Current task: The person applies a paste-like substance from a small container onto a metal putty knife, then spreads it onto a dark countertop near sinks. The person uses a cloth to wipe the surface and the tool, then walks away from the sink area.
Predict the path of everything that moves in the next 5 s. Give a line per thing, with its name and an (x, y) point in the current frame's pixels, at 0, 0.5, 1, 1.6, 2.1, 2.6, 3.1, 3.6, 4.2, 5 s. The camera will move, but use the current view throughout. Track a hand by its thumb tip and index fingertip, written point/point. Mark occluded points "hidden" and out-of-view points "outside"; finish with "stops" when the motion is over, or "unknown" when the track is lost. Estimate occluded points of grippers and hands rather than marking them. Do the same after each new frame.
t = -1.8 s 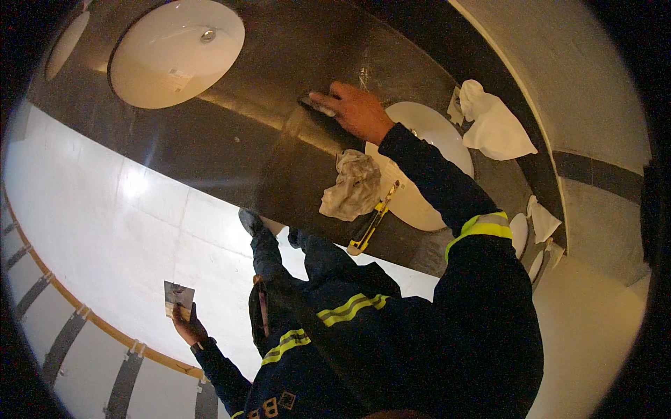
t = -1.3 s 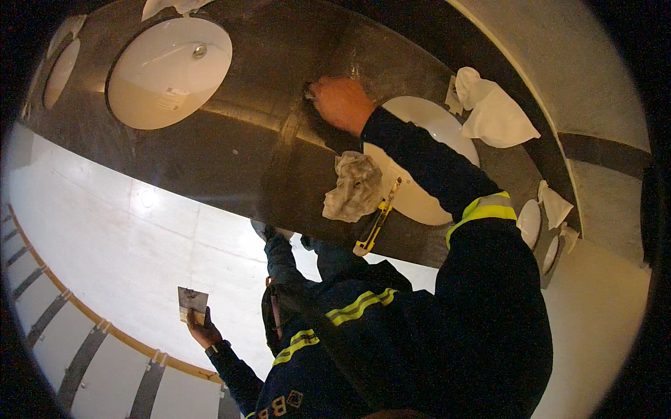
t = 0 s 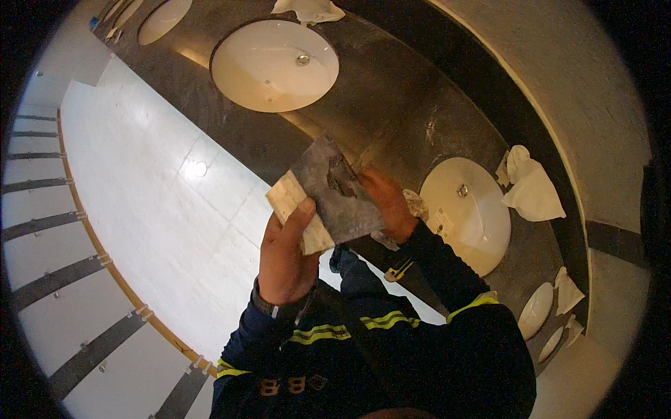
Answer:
wide scraper with wooden handle: (323, 195) (327, 210) (294, 179) (344, 209) (322, 205) (327, 202) (324, 209) (333, 230) (307, 216) (218, 300)
narrow putty knife: (356, 180) (359, 198) (376, 202) (404, 167) (375, 198) (370, 200) (393, 177) (375, 215) (387, 185) (405, 123)
left hand: (303, 202)/(307, 182) (310, 214)/(318, 193) (285, 200)/(276, 179) (335, 230)/(331, 227) (318, 230)/(318, 215) (311, 203)/(322, 190) (312, 219)/(315, 194) (322, 233)/(331, 214) (296, 217)/(297, 207) (219, 304)/(221, 301)
right hand: (355, 189)/(348, 167) (359, 196)/(349, 202) (389, 198)/(388, 201) (418, 174)/(410, 176) (389, 195)/(382, 200) (383, 226)/(370, 197) (405, 190)/(399, 175) (377, 210)/(375, 221) (408, 204)/(387, 184) (411, 135)/(405, 121)

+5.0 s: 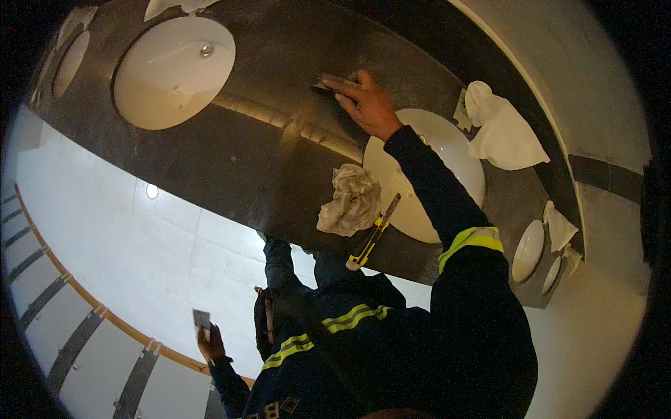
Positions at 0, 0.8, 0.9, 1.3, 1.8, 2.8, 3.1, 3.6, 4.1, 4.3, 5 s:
wide scraper with wooden handle: (202, 323) (214, 316) (217, 317) (219, 315) stops
narrow putty knife: (330, 85) (329, 73) (326, 75) (316, 102) (343, 45) (309, 47) (317, 53) (304, 56) (288, 64) (296, 82) (306, 86)
left hand: (204, 327)/(205, 323) (223, 323)/(215, 317) (219, 323)/(217, 318) (223, 322)/(221, 316) (233, 322)/(224, 317) (234, 323)/(225, 319) (233, 324)/(226, 320) (234, 323)/(225, 320) (232, 325)/(226, 321) (231, 326)/(226, 320) (221, 323)/(223, 319)
right hand: (340, 97)/(330, 83) (337, 80)/(333, 68) (336, 84)/(329, 72) (323, 102)/(321, 92) (341, 54)/(343, 41) (305, 61)/(310, 48) (311, 67)/(317, 48) (293, 71)/(304, 60) (283, 81)/(294, 71) (294, 98)/(302, 83) (320, 89)/(304, 81)

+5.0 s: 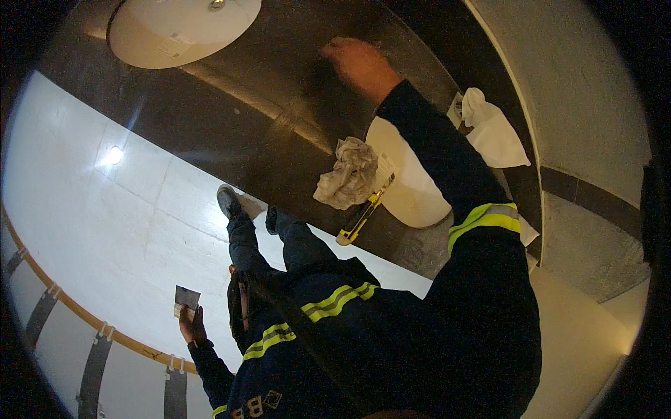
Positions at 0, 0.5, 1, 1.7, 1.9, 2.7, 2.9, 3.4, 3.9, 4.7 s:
wide scraper with wooden handle: (187, 302) (186, 301) (184, 301) (183, 299) (175, 292) (332, 307) (253, 348) (161, 415) (91, 359) (71, 298)
narrow putty knife: (325, 54) (325, 77) (316, 89) (326, 65) (302, 105) (394, 197) (411, 222) (194, 378) (70, 334) (494, 14)
left hand: (184, 308)/(185, 303) (187, 307)/(185, 301) (184, 309)/(183, 303) (178, 305)/(180, 298) (180, 299)/(173, 293) (323, 353)/(281, 268) (274, 386)/(214, 333) outside/(164, 410) (99, 369)/(99, 361) (68, 297)/(67, 292)
right hand: (339, 61)/(324, 49) (345, 87)/(329, 77) (331, 105)/(319, 93) (328, 62)/(328, 49) (307, 100)/(306, 87) (421, 213)/(416, 176) (443, 220)/(429, 194) (218, 406)/(198, 383) (80, 359)/(65, 334) outside/(485, 8)

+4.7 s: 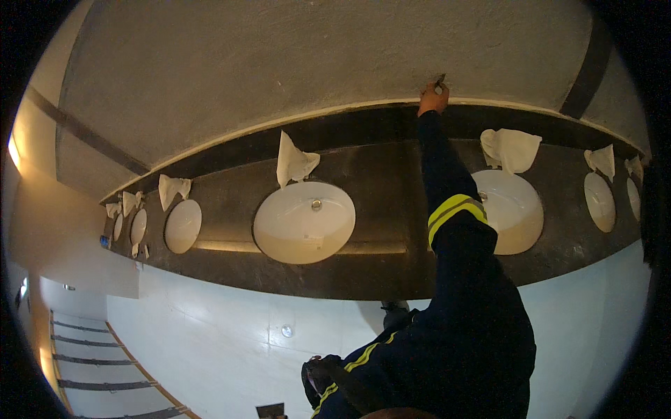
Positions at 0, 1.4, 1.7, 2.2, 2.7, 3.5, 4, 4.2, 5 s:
wide scraper with wooden handle: (270, 413) (273, 306) (259, 319) (264, 303) (282, 309) (284, 318) (282, 329) (280, 341) (265, 334)
narrow putty knife: (439, 83) (384, 267) (359, 273) stops
crumpled dirty rag: (464, 255) (464, 255) (464, 255) (435, 240) (285, 282) (293, 294) (295, 308) (305, 319) (278, 309)
left hand: (268, 410)/(265, 410) (279, 316)/(268, 303) (268, 331)/(255, 317) (266, 311)/(257, 296) (277, 303)/(286, 292) (280, 310)/(290, 301) (279, 323)/(288, 308) (272, 328)/(285, 318) (263, 327)/(271, 310)
right hand: (427, 81)/(434, 81) (392, 266)/(395, 258) (432, 249)/(445, 240) (455, 244)/(451, 234) (285, 293)/(289, 258) (277, 285)/(282, 276) (277, 301)/(284, 284) (283, 315)/(287, 300) (259, 302)/(271, 289)

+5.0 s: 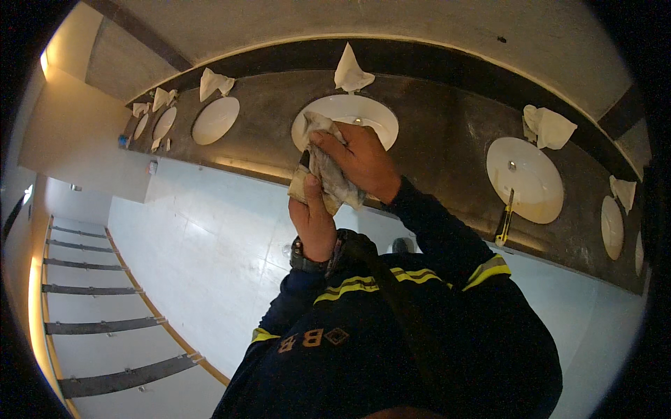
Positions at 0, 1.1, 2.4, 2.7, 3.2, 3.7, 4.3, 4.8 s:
wide scraper with wooden handle: (311, 180) (307, 160) (276, 157) (316, 153) (299, 166) (347, 168) stops
narrow putty knife: (390, 186) (390, 186) (390, 186) (390, 186) (390, 186) (388, 185) (386, 184) (374, 154)
crumpled dirty rag: (330, 160) (341, 162) (393, 151) (362, 159) (439, 150) (388, 175) (331, 190) (288, 175)
left hand: (309, 176)/(318, 165) (291, 165)/(299, 158) (271, 171)/(269, 160) (297, 159)/(301, 151) (291, 166)/(300, 161) (323, 181)/(321, 179) (297, 187)/(319, 175) (265, 191)/(274, 172)
right hand: (317, 143)/(324, 146) (327, 146)/(329, 146) (400, 121)/(382, 128) (368, 131)/(357, 133) (441, 132)/(435, 136) (401, 164)/(398, 164) (394, 187)/(404, 177) (379, 170)/(388, 167)

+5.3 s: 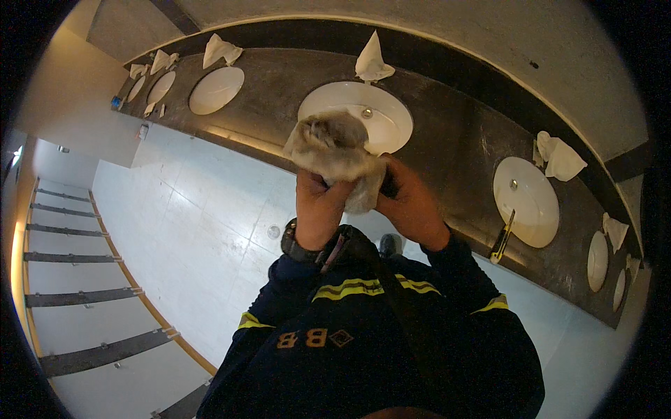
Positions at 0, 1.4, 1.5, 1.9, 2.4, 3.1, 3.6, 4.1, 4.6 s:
narrow putty knife: hidden (393, 187) (388, 185) (408, 183) (457, 173) (452, 141) (397, 184) (381, 167) (365, 170)
crumpled dirty rag: (334, 155) (230, 171) (237, 171) (378, 185) (292, 178) (296, 170) (373, 157) (312, 139) (307, 164)
left hand: (355, 173)/(341, 149) (218, 163)/(233, 154) (221, 163)/(239, 152) (372, 206)/(380, 182) (288, 173)/(301, 171) (288, 165)/(304, 163) (383, 166)/(384, 159) (318, 135)/(318, 138) (296, 169)/(282, 152)
right hand: (364, 186)/(367, 161) (417, 195)/(408, 197) (414, 197)/(405, 199) (401, 192)/(400, 191) (468, 164)/(469, 176) (468, 139)/(464, 145) (401, 179)/(406, 187) (391, 171)/(393, 178) (370, 168)/(374, 161)

